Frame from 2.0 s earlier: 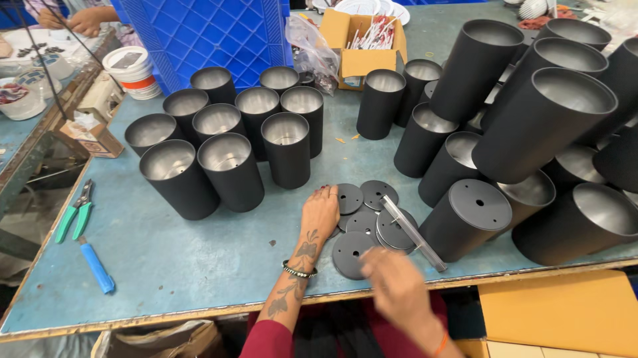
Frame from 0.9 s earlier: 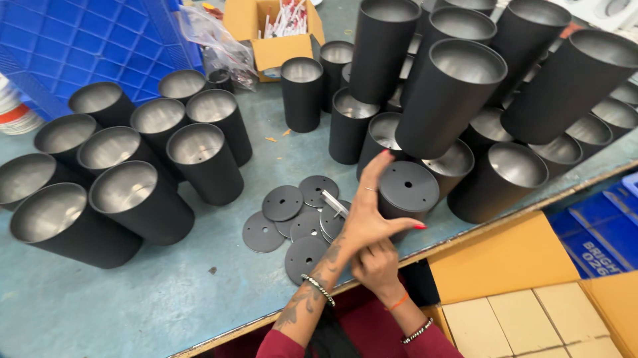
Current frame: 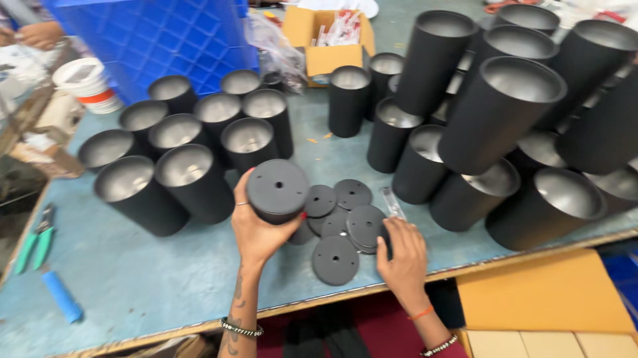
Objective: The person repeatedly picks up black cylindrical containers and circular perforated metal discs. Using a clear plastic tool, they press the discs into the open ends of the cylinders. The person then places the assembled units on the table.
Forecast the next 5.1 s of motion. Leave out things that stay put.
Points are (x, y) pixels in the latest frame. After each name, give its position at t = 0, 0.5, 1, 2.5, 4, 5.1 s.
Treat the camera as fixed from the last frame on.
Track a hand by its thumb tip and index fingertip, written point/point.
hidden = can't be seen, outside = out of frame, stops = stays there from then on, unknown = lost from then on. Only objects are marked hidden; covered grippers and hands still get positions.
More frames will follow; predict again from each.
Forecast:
black metal cylinder: (278, 199) (259, 206) (263, 211) (252, 207) (308, 250) (312, 245)
clear plastic bar tool: (397, 213) (395, 213) (400, 230) (393, 224) (412, 225) (406, 222)
black perforated disc: (278, 185) (254, 186) (256, 187) (248, 190) (308, 239) (314, 233)
black perforated disc: (335, 261) (335, 261) (335, 261) (335, 261) (340, 206) (331, 213)
left hand: (303, 212)/(255, 168) (288, 224)/(237, 197) (223, 213)/(243, 200) (294, 216)/(269, 195) (327, 269)/(304, 215) (343, 251)/(310, 212)
right hand: (382, 238)/(387, 221) (382, 237)/(391, 217) outside (391, 234)/(400, 217) (329, 236)/(316, 215) (417, 237)/(421, 219)

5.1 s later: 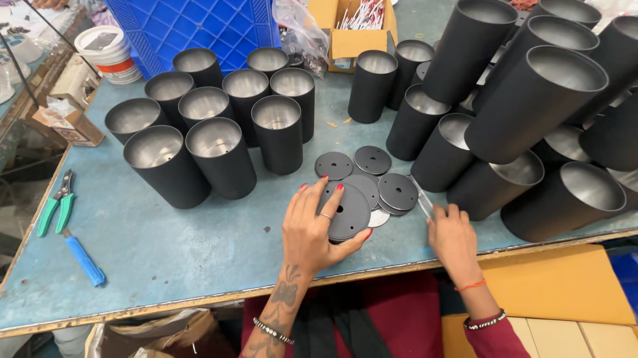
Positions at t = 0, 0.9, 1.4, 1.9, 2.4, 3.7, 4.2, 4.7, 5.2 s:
black metal cylinder: (339, 221) (341, 224) (334, 225) (364, 216) (392, 214) (386, 209) (371, 198) (372, 215) (388, 213)
clear plastic bar tool: (427, 206) (364, 174) (341, 200) (382, 184) (430, 190) (418, 191) (398, 175) (386, 195) (419, 188)
black perforated disc: (340, 210) (339, 210) (335, 212) (375, 203) (408, 204) (399, 198) (381, 187) (384, 209) (406, 202)
left hand: (369, 228)/(339, 188) (371, 235)/(337, 191) (363, 233)/(292, 177) (389, 237)/(353, 174) (412, 233)/(393, 171) (409, 229)/(385, 169) (400, 216)/(366, 166) (389, 242)/(378, 175) (410, 233)/(404, 181)
right hand: (432, 223)/(437, 206) (380, 197)/(367, 184) (352, 221)/(344, 191) (388, 212)/(390, 178) (423, 211)/(418, 191) (405, 203)/(400, 176) (377, 177)/(379, 163) (384, 217)/(368, 183) (408, 199)/(399, 175)

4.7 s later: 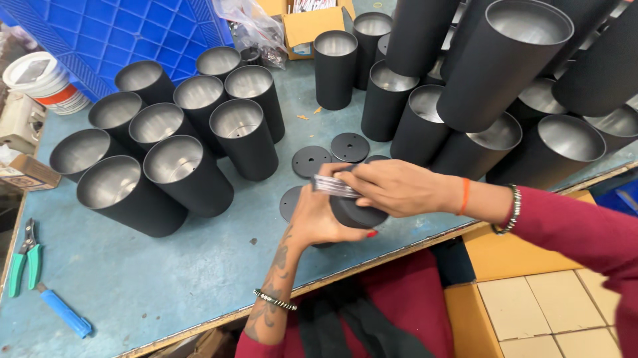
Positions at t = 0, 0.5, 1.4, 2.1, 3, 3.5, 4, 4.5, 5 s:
black metal cylinder: (349, 207) (365, 201) (330, 201) (344, 195) (353, 195) (357, 188) (368, 184) (311, 221) (309, 221)
clear plastic bar tool: (351, 191) (382, 177) (350, 184) (373, 188) (382, 183) (383, 171) (399, 161) (353, 162) (389, 190)
black perforated disc: (360, 199) (381, 188) (343, 187) (361, 188) (370, 183) (374, 173) (387, 163) (348, 180) (351, 192)
left hand: (369, 232)/(349, 165) (390, 219)/(375, 166) (365, 215)/(325, 160) (379, 218)/(343, 158) (387, 212)/(349, 158) (391, 201)/(347, 151) (397, 198)/(357, 146) (338, 240)/(293, 183) (336, 244)/(288, 187)
right hand: (361, 207)/(338, 176) (381, 185)/(368, 162) (369, 186)/(361, 187) (390, 201)/(363, 207) (385, 168)/(376, 169) (382, 166)/(375, 144) (403, 166)/(384, 154) (351, 167)/(340, 146) (381, 193)/(383, 176)

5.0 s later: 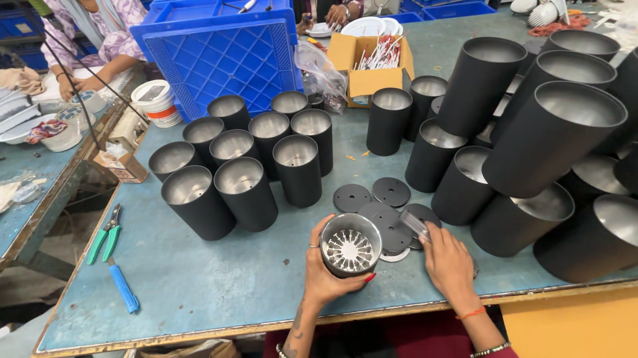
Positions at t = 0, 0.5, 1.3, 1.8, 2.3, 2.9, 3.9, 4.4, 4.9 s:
black metal cylinder: (350, 249) (250, 252) (243, 241) (216, 253) (210, 234) (215, 233) (260, 200) stops
black metal cylinder: (477, 87) (477, 87) (477, 87) (477, 87) (477, 87) (477, 87) (477, 87) (477, 87) (486, 78)
black metal cylinder: (246, 193) (246, 193) (246, 193) (246, 193) (246, 193) (246, 193) (250, 162) stops
black metal cylinder: (235, 151) (235, 151) (235, 151) (235, 151) (235, 151) (235, 151) (231, 135) stops
left hand: (371, 275)/(336, 214) (276, 250)/(217, 229) (276, 257)/(217, 245) (215, 275)/(201, 239) (228, 267)/(248, 233) (250, 243)/(176, 238) (289, 218)/(226, 203) (360, 198)/(335, 161) (496, 115)/(505, 57)

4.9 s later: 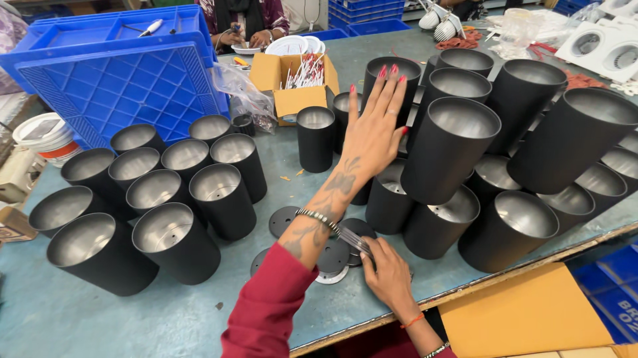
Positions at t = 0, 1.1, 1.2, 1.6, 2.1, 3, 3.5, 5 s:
black metal cylinder: (391, 94) (247, 292) (250, 291) (259, 277) (260, 276) (269, 280) (270, 278) (259, 273)
clear plastic bar tool: (365, 249) (365, 238) (368, 240) (363, 250) (310, 278) (288, 288) (282, 288) (283, 292)
black perforated disc: hidden (279, 295) (280, 292) (283, 280) (285, 280) (291, 295) (290, 290) (285, 277)
left hand: (403, 129)/(401, 76) (195, 271)/(208, 276) (197, 270)/(210, 274) (215, 245)/(222, 263) (218, 242)/(226, 259) (230, 236)/(229, 260) (224, 237)/(225, 261) (211, 249)/(222, 268)
right hand: (365, 254)/(365, 238) (364, 246)/(368, 231) (366, 246)/(369, 230) (363, 260)/(352, 236) (302, 292)/(304, 267) (289, 308)/(288, 267) (287, 307)/(277, 269) (277, 318)/(262, 305)

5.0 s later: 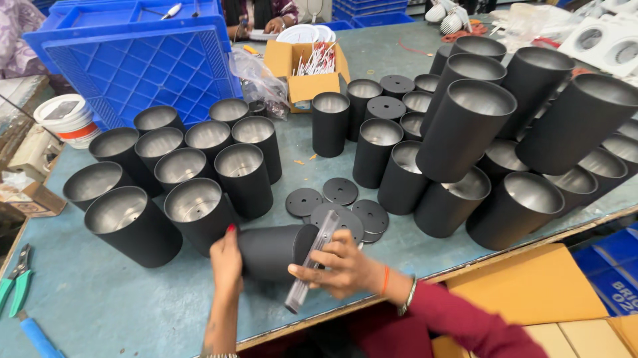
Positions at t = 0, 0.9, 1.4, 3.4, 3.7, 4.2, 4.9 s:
black metal cylinder: (276, 253) (297, 266) (273, 267) (269, 259) (274, 262) (284, 251) (263, 251)
clear plastic bar tool: (312, 261) (341, 262) (315, 242) (317, 244) (311, 225) (329, 231) (326, 213)
black perforated disc: (307, 253) (338, 262) (312, 258) (306, 239) (308, 243) (322, 230) (314, 231)
left hand: (232, 228)/(242, 247) (257, 254)/(261, 258) (226, 255)/(243, 262) (213, 251)/(228, 254) (216, 263)/(234, 263) (230, 259)/(249, 268) (210, 274)/(231, 266)
right hand: (307, 284)/(293, 271) (340, 241)/(329, 234) (311, 248)/(313, 230) (314, 241)/(318, 221) (328, 250)/(313, 221) (327, 229)/(320, 214) (334, 219)/(318, 200)

